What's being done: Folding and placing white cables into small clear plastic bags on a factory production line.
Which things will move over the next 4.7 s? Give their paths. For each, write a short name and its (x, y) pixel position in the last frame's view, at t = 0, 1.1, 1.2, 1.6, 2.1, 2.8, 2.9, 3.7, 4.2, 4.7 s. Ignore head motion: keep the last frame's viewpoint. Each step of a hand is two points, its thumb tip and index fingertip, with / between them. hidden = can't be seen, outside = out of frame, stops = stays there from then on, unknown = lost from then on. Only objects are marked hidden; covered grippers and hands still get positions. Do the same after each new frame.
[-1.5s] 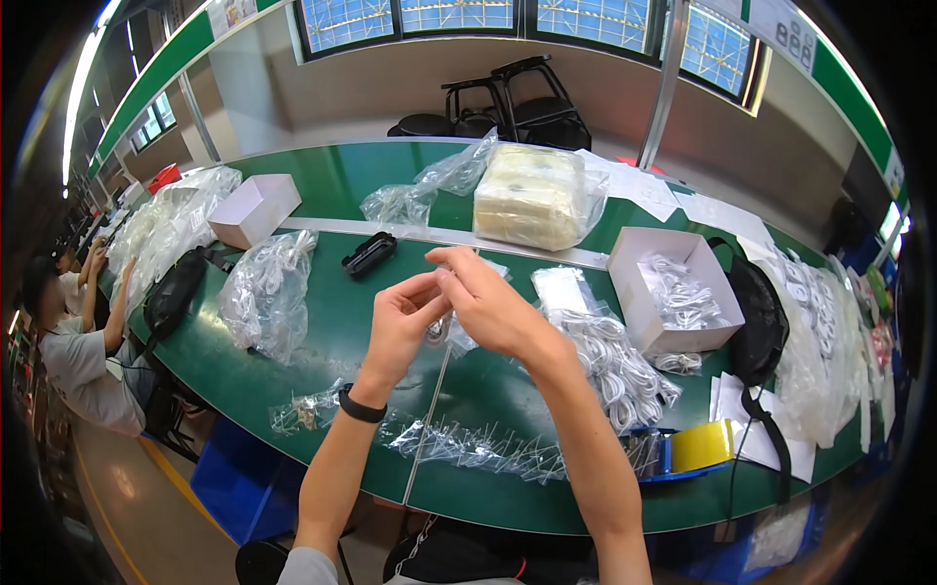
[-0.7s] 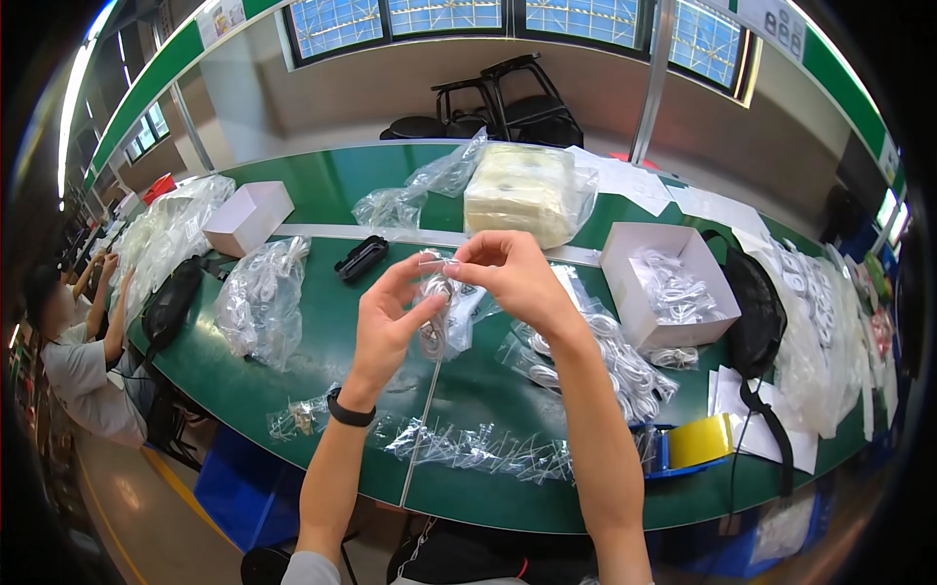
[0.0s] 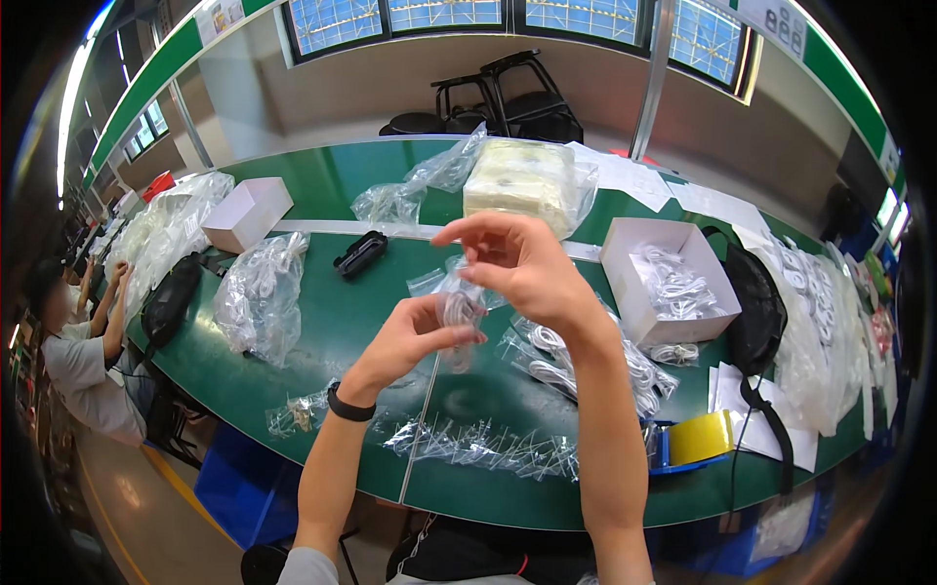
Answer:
small clear bag containing a coiled white cable: (458, 317) (452, 306) (456, 305) (515, 292) (604, 270) hidden hidden hidden hidden hidden
stack of small clear plastic bags: (464, 291) (464, 291) (464, 291) (464, 291) (464, 291) (464, 291) (464, 291) (449, 289) (441, 309) (453, 293)
left hand: (470, 335)/(481, 310) (454, 303)/(473, 317) (457, 305)/(476, 317) (466, 310)/(482, 302) (444, 296)/(464, 284) (332, 346)/(329, 346) (268, 377)/(265, 371) (243, 308)/(240, 296) (252, 346)/(253, 324) (278, 293)/(272, 270)
right hand: (466, 274)/(449, 246) (513, 216)/(507, 212) (500, 235)/(496, 240) (552, 236)/(555, 242) (635, 221)/(629, 232) (528, 314)/(553, 294) (514, 300)/(537, 272) (428, 326)/(446, 324) (457, 292)/(453, 291) (459, 286)/(469, 292)

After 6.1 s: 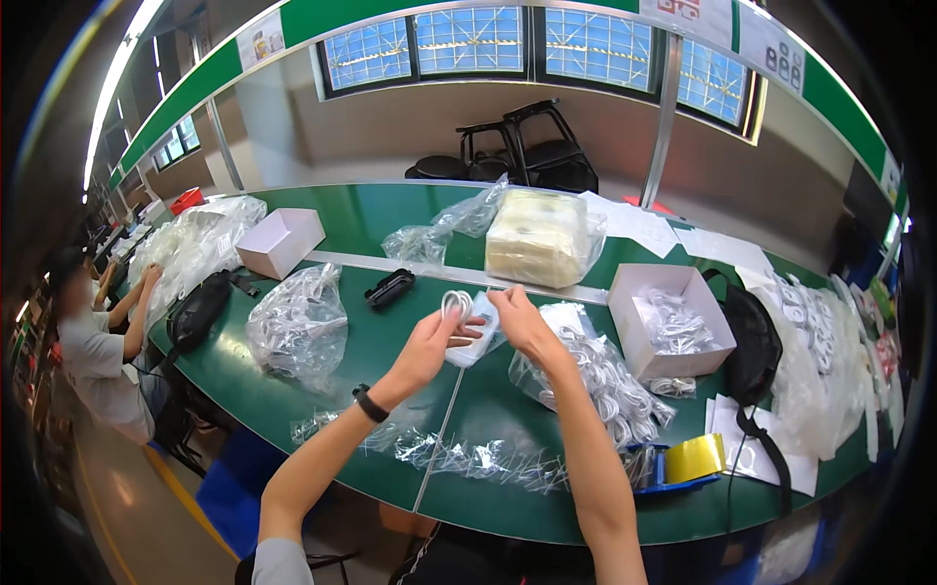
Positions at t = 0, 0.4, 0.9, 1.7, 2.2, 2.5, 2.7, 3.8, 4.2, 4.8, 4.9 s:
coiled white cable: (455, 312) (429, 294) (428, 311) (415, 315) (423, 314) (477, 269) (462, 282) (463, 300) (440, 320) (440, 347) (440, 349)
small clear plastic bag: (493, 312) (487, 289) (466, 305) (432, 322) (426, 331) (431, 332) (430, 340) (448, 334) (443, 353) stops
left hand: (449, 307)/(464, 322) (460, 298)/(449, 308) (451, 305)/(451, 296) (439, 315)/(437, 301) (447, 321)/(432, 295) (439, 326)/(429, 312) (443, 328)/(437, 327) (461, 343)/(454, 308) (445, 334)/(446, 318) (445, 330)/(445, 310) (440, 328)/(444, 310)
right hand: (493, 297)/(502, 307) (491, 276)/(494, 273) (466, 285)/(473, 282) (427, 314)/(442, 311) (436, 307)/(440, 295) (495, 255)/(496, 248) (478, 267)/(481, 256) (466, 270)/(480, 279) (431, 318)/(463, 315) (449, 296)/(459, 293) (447, 302)/(449, 308)

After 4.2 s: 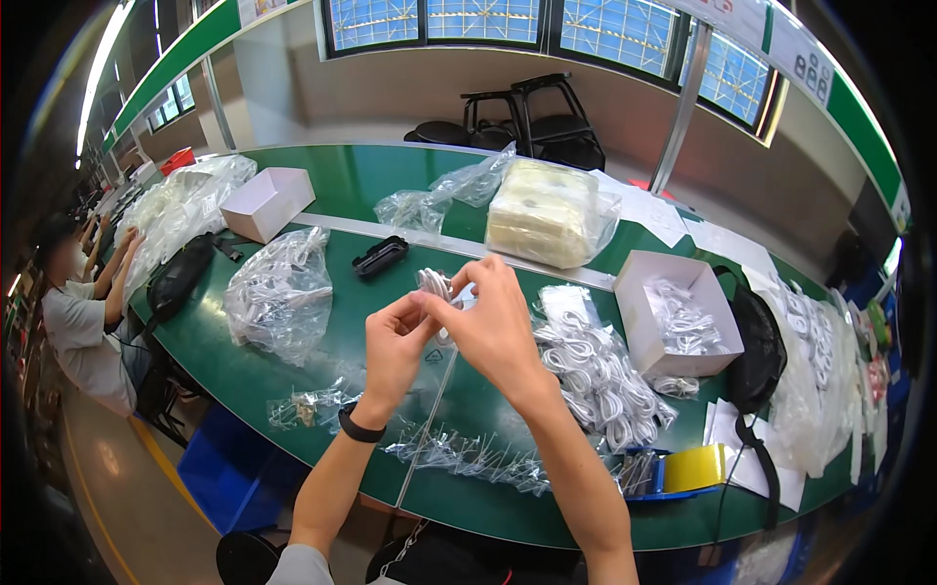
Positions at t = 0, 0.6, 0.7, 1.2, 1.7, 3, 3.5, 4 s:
coiled white cable: (436, 297) (435, 328) (434, 331) (420, 323) (437, 333) hidden hidden hidden
small clear plastic bag: (438, 335) (435, 334) (434, 333) (422, 320) (432, 325) hidden hidden hidden
left hand: (441, 313)/(443, 294) (442, 309)/(443, 286) (436, 306)/(442, 286) (411, 292)/(430, 286) (405, 294)/(414, 285) (395, 290)/(397, 275) (455, 299)/(448, 286) (462, 272)/(441, 291)
right hand: (427, 295)/(463, 293) (449, 271)/(459, 267) (447, 278)/(448, 283) (440, 298)/(445, 296) (448, 299)/(447, 298) (592, 324)/(603, 312) (480, 308)/(497, 289) (510, 259)/(504, 266)

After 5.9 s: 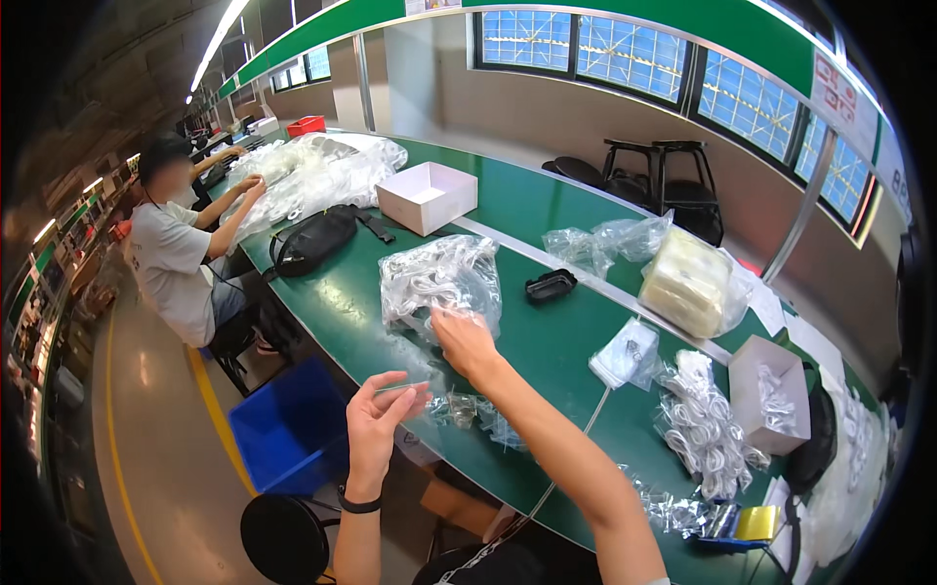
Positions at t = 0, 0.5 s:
small clear plastic bag: (413, 407) (466, 432)
left hand: (408, 390)/(413, 380) (446, 386)/(459, 388)
right hand: (447, 334)/(444, 319) (509, 328)/(523, 301)

